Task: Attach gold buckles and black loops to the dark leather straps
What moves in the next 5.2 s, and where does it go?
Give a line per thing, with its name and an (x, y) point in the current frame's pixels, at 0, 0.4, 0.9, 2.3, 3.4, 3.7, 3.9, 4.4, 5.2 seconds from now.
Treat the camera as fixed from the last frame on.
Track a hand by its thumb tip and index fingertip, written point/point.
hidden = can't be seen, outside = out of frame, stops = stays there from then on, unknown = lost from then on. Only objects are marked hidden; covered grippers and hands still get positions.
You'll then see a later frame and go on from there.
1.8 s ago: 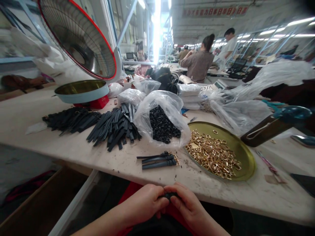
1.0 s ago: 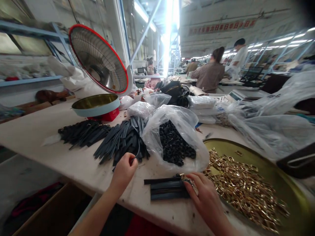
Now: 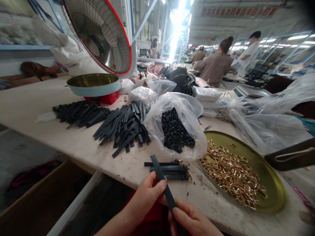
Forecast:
dark leather strap: (164, 186) (163, 196) (161, 184) (179, 191) (179, 175) (181, 182) (181, 186) (190, 202) (181, 194)
gold buckle: hidden hidden hidden hidden hidden hidden hidden (199, 189) (191, 191)
left hand: (168, 182)/(166, 182) (148, 183)/(161, 189) (170, 178)/(172, 175) (177, 196)/(182, 199) (180, 179)/(180, 181) (182, 186)/(180, 195) (183, 191)/(181, 200) (188, 206)/(187, 220) (180, 196)/(179, 207)
right hand: (173, 206)/(171, 221) (188, 173)/(194, 181) (181, 151)/(179, 151) (189, 183)/(186, 176) (202, 168)/(200, 161) (213, 165)/(214, 165) (217, 165)/(219, 167) (203, 193)/(204, 196) (194, 189)/(193, 190)

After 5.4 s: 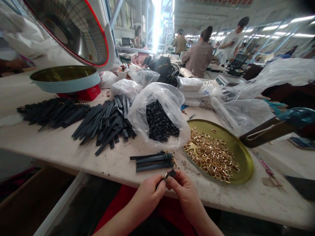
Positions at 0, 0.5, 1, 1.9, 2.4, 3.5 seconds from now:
dark leather strap: (165, 179) (169, 183) (168, 198) (155, 164) (155, 152) (168, 192)
gold buckle: (166, 178) (163, 183) (162, 192) hidden hidden (162, 188)
small black loop: hidden hidden hidden hidden (172, 139) (171, 193)
left hand: (165, 182)/(167, 190) (169, 187)/(165, 193) (167, 199)/(160, 205) (159, 166)/(161, 166) (159, 152)/(160, 156) (164, 191)/(160, 183)
right hand: (169, 177)/(169, 176) (171, 182)/(168, 185) (170, 202)/(168, 204) (174, 136)/(173, 135) (173, 139)/(173, 139) (178, 188)/(174, 192)

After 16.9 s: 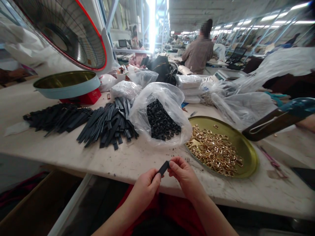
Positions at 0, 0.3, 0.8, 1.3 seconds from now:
dark leather strap: (162, 171) (161, 175) (165, 183) (164, 168)
small black loop: (169, 165) (163, 173) (166, 179) hidden
left hand: (160, 174)/(164, 181) (162, 177)/(163, 186) (167, 190)/(164, 171) (166, 170)/(166, 178)
right hand: (170, 163)/(171, 163) (166, 172)/(166, 166) (169, 174)/(174, 160) (200, 147)/(198, 144)

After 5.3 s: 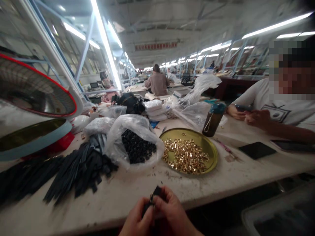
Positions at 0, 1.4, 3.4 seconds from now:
gold buckle: (151, 199) (146, 204) hidden

